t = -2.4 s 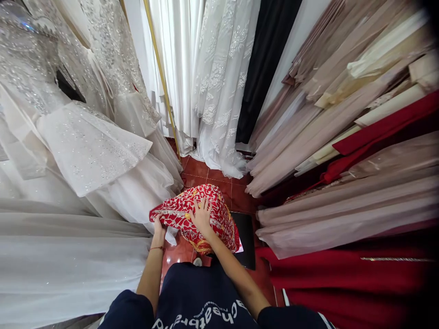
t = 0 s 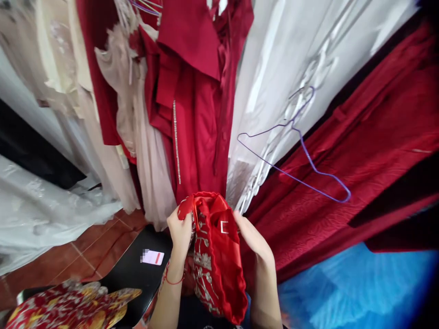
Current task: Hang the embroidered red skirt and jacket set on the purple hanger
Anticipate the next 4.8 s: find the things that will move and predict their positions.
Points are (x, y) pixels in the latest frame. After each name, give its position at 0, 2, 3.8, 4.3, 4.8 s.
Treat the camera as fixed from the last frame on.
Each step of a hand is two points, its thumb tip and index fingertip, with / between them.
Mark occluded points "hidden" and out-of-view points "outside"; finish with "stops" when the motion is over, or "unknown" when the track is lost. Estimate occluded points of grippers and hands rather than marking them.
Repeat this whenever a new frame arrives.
embroidered red skirt: (216, 256) (252, 206) (265, 179) (281, 187) (292, 199)
purple wire hanger: (294, 155) (294, 155) hidden (317, 157) (307, 152)
left hand: (189, 209)/(192, 209) (237, 178)/(236, 182) (245, 125)/(238, 127) (270, 150)/(267, 144) (259, 150)/(255, 148)
right hand: (229, 212)/(226, 221) (291, 195)/(295, 204) unknown

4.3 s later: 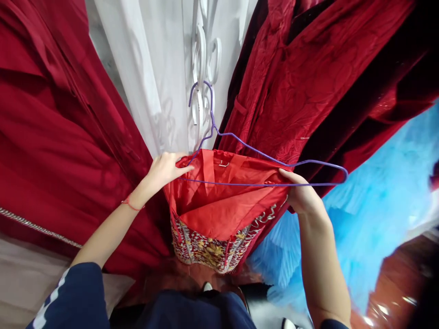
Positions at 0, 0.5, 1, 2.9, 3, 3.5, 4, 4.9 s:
embroidered red skirt: (221, 212) (235, 221) (213, 216) (206, 212) (201, 213) (196, 214) stops
purple wire hanger: (237, 157) (228, 156) (212, 158) (205, 158) (205, 159) (199, 148) stops
left hand: (193, 167)/(188, 158) (181, 170)/(177, 166) (165, 170)/(163, 163) (168, 174)/(165, 171) (165, 174)/(162, 170) (138, 155)/(140, 149) (136, 168)/(146, 156) (172, 179)/(172, 171)
right hand: (276, 169)/(272, 174) (307, 151)/(302, 160) (277, 159)/(276, 163) (253, 158)/(251, 156) (237, 157)/(235, 154) (256, 158)/(248, 153) (227, 186)/(231, 161) unknown

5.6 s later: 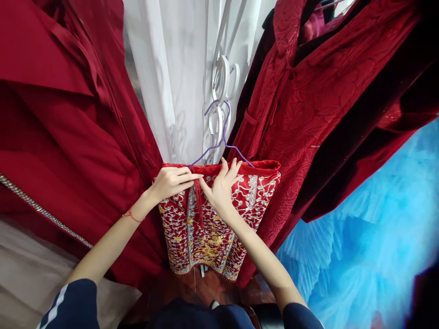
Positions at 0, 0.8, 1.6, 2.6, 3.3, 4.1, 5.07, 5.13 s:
embroidered red skirt: (213, 221) (214, 218) (216, 213) (214, 211) (210, 212) (211, 214) (217, 212) (216, 212)
left hand: (194, 181)/(201, 177) (199, 171)/(192, 164) (194, 170)/(191, 163) (185, 225)/(188, 223) (176, 206)/(174, 207) (188, 173)/(184, 169) (186, 191)/(186, 190) (191, 190)/(189, 192)
right hand: (200, 175)/(222, 158) (206, 182)/(223, 164) (186, 217)/(186, 221) (183, 211)/(181, 220) (211, 177)/(209, 179) (204, 184)/(205, 172) (189, 199)/(186, 198) (192, 202)/(185, 198)

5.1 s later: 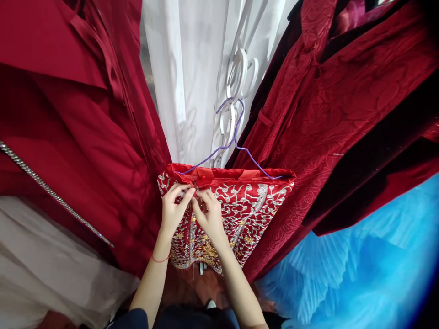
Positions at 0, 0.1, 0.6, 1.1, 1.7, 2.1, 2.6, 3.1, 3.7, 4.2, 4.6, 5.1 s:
left hand: (191, 190)/(191, 189) (196, 189)/(194, 191) (192, 193)/(192, 196) (191, 197)/(190, 202) (190, 204)/(188, 206) (186, 196)/(188, 196) (191, 198)/(191, 196) (192, 195)/(190, 189) (173, 182)/(177, 178) (174, 196)/(181, 201) (189, 198)/(189, 199) (203, 204)/(200, 198)
right hand: (194, 199)/(190, 197) (196, 201)/(190, 198) (203, 198)/(200, 199) (200, 195)/(205, 193) (198, 206)/(192, 202) (208, 220)/(209, 235) (201, 207)/(201, 208) (211, 217)/(212, 212) (214, 182)/(213, 186) (229, 178)/(227, 186) (215, 204)/(208, 203) (198, 196)/(191, 193)

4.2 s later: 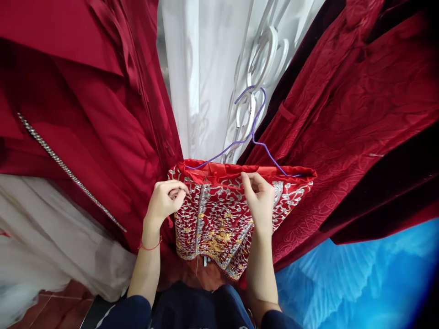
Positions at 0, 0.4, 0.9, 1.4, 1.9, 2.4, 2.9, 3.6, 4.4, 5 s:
left hand: (184, 189)/(191, 194) (201, 192)/(200, 193) (214, 199)/(211, 193) (184, 174)/(185, 176) (172, 166)/(174, 168) (192, 179)/(189, 173) (201, 188)/(198, 177) (189, 182)/(188, 183) (210, 179)/(212, 169) (204, 181)/(206, 172)
right hand: (242, 174)/(240, 182) (227, 200)/(219, 198) (209, 191)/(201, 187) (222, 183)/(221, 184) (236, 179)/(233, 177) (206, 180)/(202, 170) (208, 171)/(203, 165) (212, 176)/(212, 167) (225, 185)/(223, 188) (226, 183)/(229, 191)

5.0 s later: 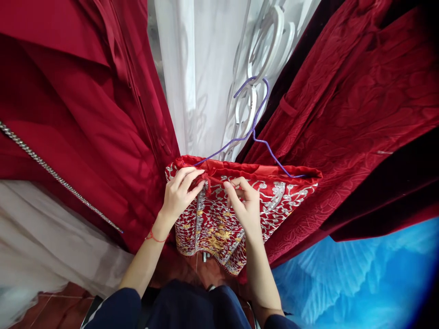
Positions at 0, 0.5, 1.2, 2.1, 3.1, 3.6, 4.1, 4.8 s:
left hand: (202, 182)/(204, 172) (195, 189)/(193, 187) (191, 183)/(190, 188) (183, 175)/(173, 162) (150, 287)/(152, 284) unknown
right hand: (225, 184)/(229, 192) (227, 182)/(231, 191) (227, 183)/(230, 186) (270, 187)/(269, 186) (175, 246)/(172, 247) outside unknown

